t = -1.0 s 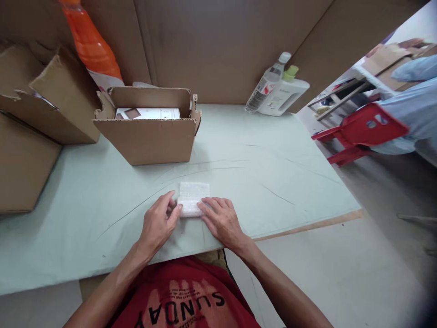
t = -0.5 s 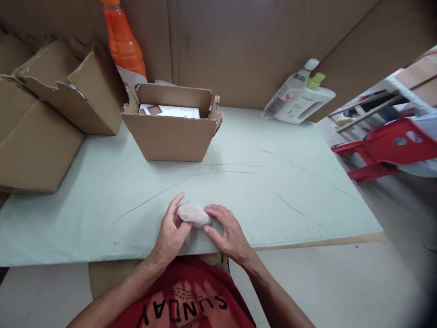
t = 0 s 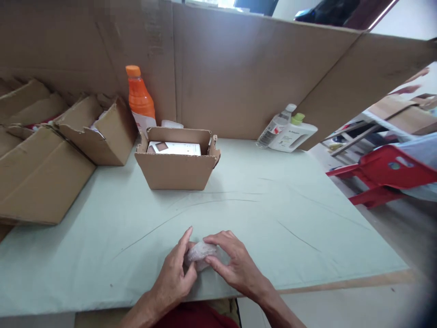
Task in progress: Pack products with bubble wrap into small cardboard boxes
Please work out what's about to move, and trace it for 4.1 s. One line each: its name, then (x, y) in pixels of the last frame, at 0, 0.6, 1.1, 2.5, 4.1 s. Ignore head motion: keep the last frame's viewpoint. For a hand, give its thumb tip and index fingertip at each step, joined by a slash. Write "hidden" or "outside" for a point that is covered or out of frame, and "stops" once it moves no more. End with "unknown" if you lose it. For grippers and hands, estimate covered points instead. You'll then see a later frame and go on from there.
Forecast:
small cardboard box with white product carton: (178, 161) (178, 161) (178, 161) (204, 169) (340, 168)
rolled bubble wrap piece: (201, 253) (215, 136) (207, 147) (229, 160) hidden
left hand: (192, 262)/(191, 229) (170, 217)/(174, 197) (172, 220)/(180, 208) (178, 189)/(171, 170) (222, 237)/(231, 227)
right hand: (206, 256)/(201, 245) (225, 132)/(226, 124) (208, 144)/(209, 144) (223, 187)/(225, 183) (335, 180)/(395, 178)

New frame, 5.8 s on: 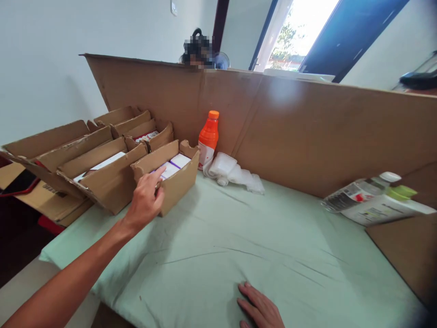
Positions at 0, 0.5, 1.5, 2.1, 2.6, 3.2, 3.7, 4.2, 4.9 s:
small cardboard box with purple-white packs: (167, 177) (139, 226) (212, 211) (210, 208) (209, 202) (216, 220) (206, 212) (236, 209) (245, 209)
flat bubble wrap sheet: (254, 183) (254, 183) (259, 177) (292, 187) (299, 242) (299, 242) (290, 243) (259, 282) (230, 272)
left hand: (162, 187)/(167, 167) (113, 260)/(91, 227) (195, 217)/(187, 205) (195, 218)/(188, 207) (195, 218)/(186, 200) (190, 229)/(186, 215) (191, 240)/(181, 216) (214, 227)/(205, 205) (200, 272)/(211, 266)

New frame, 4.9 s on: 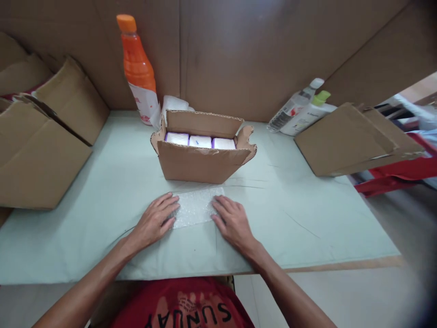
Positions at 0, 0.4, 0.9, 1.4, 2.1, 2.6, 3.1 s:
flat bubble wrap sheet: (197, 207) (194, 208) (190, 209) (196, 218) (203, 135) (202, 148) (204, 143)
left hand: (173, 217)/(182, 209) (168, 174)/(160, 156) (159, 207)/(156, 199) (163, 223)/(162, 205) (161, 133)/(162, 142) (170, 151)/(165, 154) (170, 118)/(172, 117)
right hand: (213, 214)/(209, 203) (226, 184)/(229, 168) (221, 201)/(222, 193) (224, 218)/(226, 199) (242, 137)/(232, 140) (239, 151)/(240, 157) (253, 133)/(245, 141)

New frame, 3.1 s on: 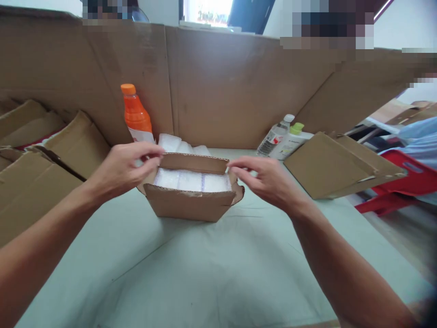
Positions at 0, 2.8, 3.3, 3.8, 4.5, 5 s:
small cardboard box with white windowed carton: (34, 187) outside outside (106, 233) (156, 182) (151, 182)
clear bubble wrap strip: hidden (202, 155) (202, 155) (202, 155) (202, 155) (214, 154)
left hand: (158, 162)/(161, 161) outside (26, 297)/outside unknown

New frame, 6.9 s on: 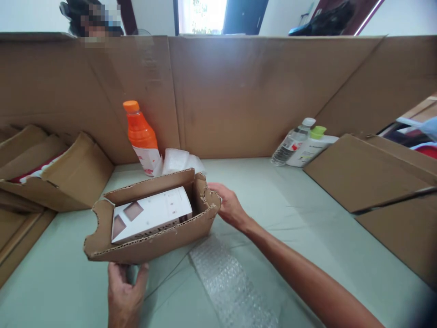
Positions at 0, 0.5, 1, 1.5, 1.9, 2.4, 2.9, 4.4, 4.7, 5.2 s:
small cardboard box with white windowed carton: (154, 223) (159, 218) (161, 219) (155, 222) (150, 224) (167, 201) (167, 205) stops
clear bubble wrap strip: (229, 282) (229, 282) (229, 282) (229, 282) (229, 282) (229, 282) (274, 262) (229, 187) stops
whitish bubble wrap piece: (188, 162) (178, 158) (175, 160) (222, 179) (243, 209) (243, 209) (243, 209) (234, 307) (232, 306) outside
left hand: (145, 259)/(126, 252) (144, 259)/(132, 251) (143, 258)/(132, 250) (144, 261)/(130, 250) (142, 261)/(123, 244) (150, 232)/(133, 214) (149, 264)/(146, 245) outside/(225, 295) (219, 316)/(216, 274) outside/(217, 307)
right hand: (210, 195)/(199, 188) (187, 151)/(182, 151) (181, 159)/(174, 158) (241, 177)/(238, 174) (229, 229)/(223, 210) (224, 230)/(219, 215) (261, 230)/(254, 225) outside outside/(246, 326) outside/(232, 327)

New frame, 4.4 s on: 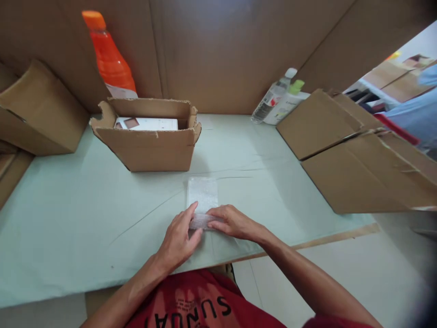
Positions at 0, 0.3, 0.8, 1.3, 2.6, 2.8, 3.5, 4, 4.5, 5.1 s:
small cardboard box with white windowed carton: (149, 138) (149, 138) (149, 138) (149, 138) (149, 138) (149, 138) (149, 138) (149, 138) (221, 168) (207, 170)
whitish bubble wrap piece: (202, 202) (202, 203) (196, 216) (192, 208) (191, 211) (219, 123) (183, 126) (254, 168) stops
left hand: (198, 227)/(198, 203) (194, 216)/(194, 196) (189, 228)/(192, 209) (177, 223)/(163, 204) (180, 223)/(178, 191) (167, 191)/(165, 173) (171, 195)/(177, 186) (128, 166)/(104, 150) (182, 181)/(168, 159) (186, 183)/(165, 162)
right hand: (208, 224)/(204, 222) (216, 225)/(211, 216) (209, 223)/(202, 218) (204, 215)/(195, 207) (199, 211)/(194, 204) (217, 125)/(220, 115) (184, 123)/(184, 128) (200, 151)/(202, 138) (238, 192)/(244, 193) (232, 206)/(242, 174)

